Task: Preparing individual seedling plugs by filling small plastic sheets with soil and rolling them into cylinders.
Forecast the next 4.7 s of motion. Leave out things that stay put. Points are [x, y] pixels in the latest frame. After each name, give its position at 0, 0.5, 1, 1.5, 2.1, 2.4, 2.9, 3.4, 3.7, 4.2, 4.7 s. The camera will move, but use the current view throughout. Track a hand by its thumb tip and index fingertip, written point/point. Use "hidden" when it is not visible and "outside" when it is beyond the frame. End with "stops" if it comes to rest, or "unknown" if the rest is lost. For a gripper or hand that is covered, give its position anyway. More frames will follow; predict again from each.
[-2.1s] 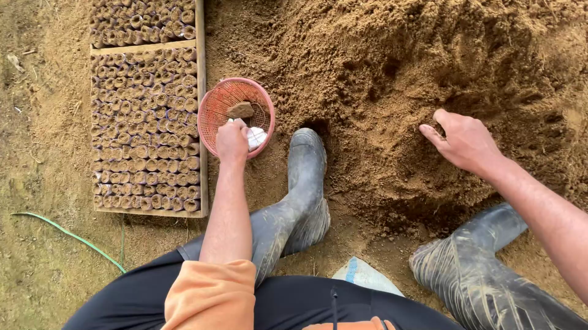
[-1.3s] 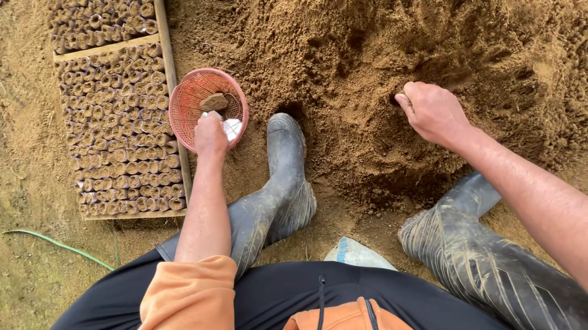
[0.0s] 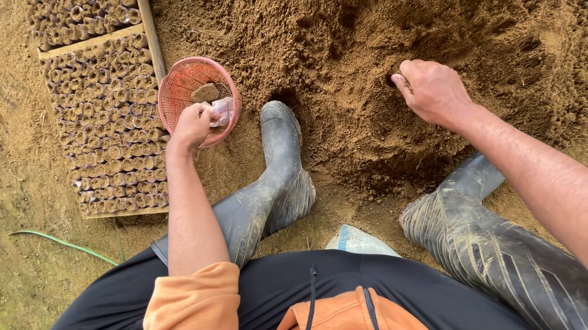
small clear plastic seedling sleeve: [215, 111] [208, 106] [208, 110] [201, 96] [206, 98] [206, 88] [208, 104] [209, 110] [228, 82] [364, 65] [433, 46]
bunch of white plastic sleeves: [222, 112] [214, 106] [211, 116] [207, 104] [209, 107] [214, 107] stops
left hand: [214, 114]/[220, 118] [192, 118]/[200, 125] [200, 107]/[199, 113] [192, 105]/[193, 108] [187, 111]/[195, 113] [193, 88]/[193, 95] [208, 104]/[206, 97] [204, 99]/[206, 115] [225, 79]/[221, 74] [367, 52]/[363, 56] [433, 24]/[432, 35]
right hand: [394, 79]/[409, 86] [395, 78]/[411, 85] [397, 74]/[408, 87] [395, 75]/[409, 85] [393, 74]/[409, 83] [392, 75]/[408, 82] [393, 77]/[407, 85] [394, 75]/[408, 83] [392, 77]/[407, 84] [404, 87]/[406, 64] [449, 37]/[443, 45]

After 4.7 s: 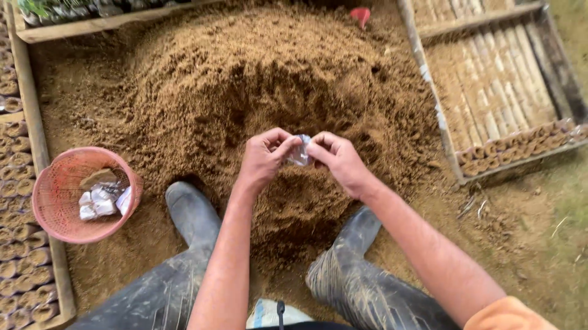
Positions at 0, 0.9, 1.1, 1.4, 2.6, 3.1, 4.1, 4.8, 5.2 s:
small clear plastic seedling sleeve: [300, 150] [311, 153] [312, 151] [312, 162] [313, 146] [303, 154] [297, 160] [310, 151] [301, 151]
left hand: [296, 136]/[297, 143] [308, 150]/[309, 142] [312, 144]/[311, 146] [282, 124]/[298, 134] [304, 141]/[302, 121] [307, 150]/[303, 129] [299, 141]/[297, 126] [309, 150]/[305, 127] [298, 141]/[291, 118]
right hand: [309, 145]/[306, 150] [319, 144]/[309, 149] [314, 145]/[311, 148] [321, 155]/[314, 160] [325, 148]/[324, 151] [311, 155]/[312, 158] [310, 156]/[311, 162] [307, 159]/[315, 148] [291, 172]/[301, 139]

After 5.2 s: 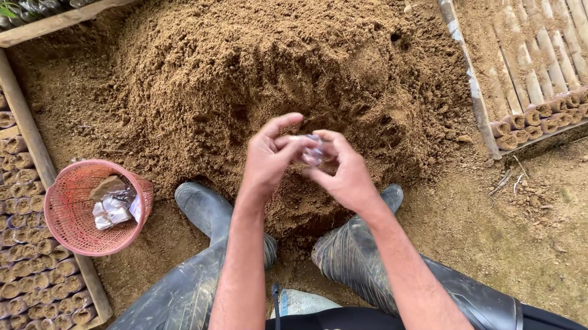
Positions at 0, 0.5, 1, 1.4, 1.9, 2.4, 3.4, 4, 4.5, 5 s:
small clear plastic seedling sleeve: [313, 150] [263, 127] [279, 151] [287, 155] [296, 160] hidden hidden hidden hidden hidden
left hand: [309, 142]/[299, 113] [257, 128]/[229, 92] [275, 158]/[291, 130] [304, 177]/[304, 168] [304, 178]/[300, 176] [294, 181]/[288, 176] [300, 183]/[296, 178] [305, 182]/[301, 173] [301, 182]/[297, 177] [304, 181]/[300, 174]
right hand: [304, 174]/[313, 134] [280, 185]/[291, 133] [315, 141]/[299, 134] [307, 169]/[289, 152] [314, 169]/[288, 134] [324, 166]/[309, 146] [314, 187]/[311, 146] [314, 178]/[285, 149] [321, 173]/[305, 150] [318, 179]/[285, 152]

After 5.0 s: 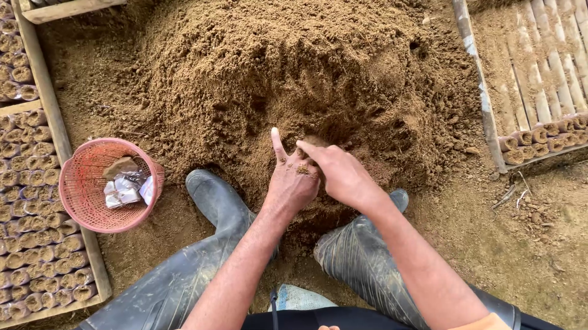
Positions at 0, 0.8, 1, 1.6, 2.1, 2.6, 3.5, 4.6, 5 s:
left hand: [317, 175]/[313, 169] [314, 176]/[309, 172] [312, 176]/[309, 170] [294, 174]/[291, 173] [312, 181]/[303, 179] [313, 185]/[305, 183] [308, 181]/[305, 180] [312, 181]/[307, 180] [313, 177]/[308, 178]
right hand: [333, 173]/[302, 144] [325, 174]/[317, 143] [331, 173]/[306, 146] [324, 178]/[320, 146] [334, 168]/[299, 145] [322, 186]/[322, 142] [332, 184]/[323, 133] [328, 197]/[329, 155] [328, 174]/[316, 139]

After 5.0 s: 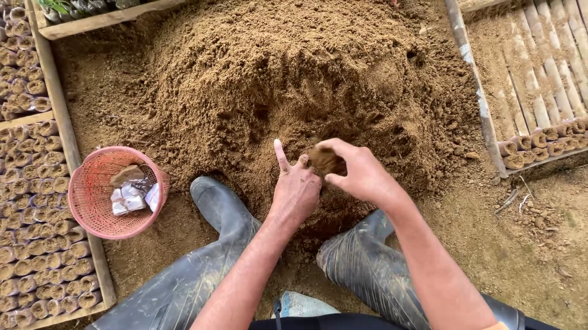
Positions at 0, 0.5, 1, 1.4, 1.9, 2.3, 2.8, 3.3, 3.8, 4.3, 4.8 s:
small clear plastic seedling sleeve: [314, 164] [315, 163] [311, 162] [307, 162] [310, 158] [313, 154] [316, 149] [297, 158] [296, 157] [252, 147] [294, 159]
left hand: [315, 182]/[310, 183] [326, 186]/[308, 185] [310, 180]/[304, 181] [309, 183]/[304, 187] [310, 179]/[304, 183] [318, 184]/[313, 180] [289, 139]/[310, 153] [275, 143]/[303, 151] [279, 143]/[302, 148] [247, 131]/[259, 133] [287, 141]/[303, 152]
right hand: [329, 178]/[317, 144] [324, 198]/[322, 149] [326, 182]/[309, 151] [329, 192]/[325, 143] [322, 177]/[311, 151] [331, 176]/[301, 143] [326, 155]/[321, 136] [331, 152]/[322, 137] [309, 164]/[292, 151] [319, 171]/[307, 162] [338, 135]/[326, 126]

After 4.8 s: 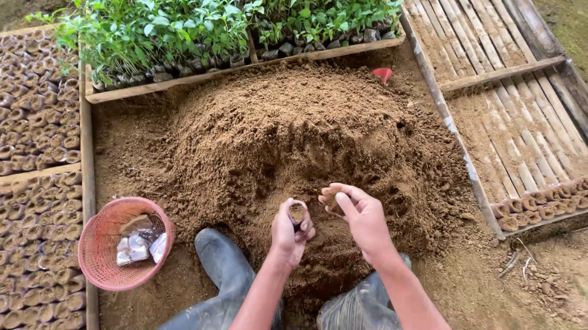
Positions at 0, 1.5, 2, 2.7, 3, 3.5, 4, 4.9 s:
small clear plastic seedling sleeve: [297, 215] [284, 206] [288, 208] [302, 213] [304, 214] [303, 212] stops
left hand: [291, 199]/[306, 209] [276, 190]/[293, 203] [283, 196]/[292, 206] [296, 196]/[310, 207] [301, 197]/[313, 204] [299, 199]/[312, 203] [299, 198]/[311, 201] [292, 200]/[304, 205]
right hand: [338, 196]/[327, 187] [297, 244]/[304, 210] [338, 196]/[327, 190] [317, 225]/[300, 196] [312, 232]/[292, 207] [311, 231]/[291, 206] [310, 226]/[294, 199] [306, 229]/[297, 203]

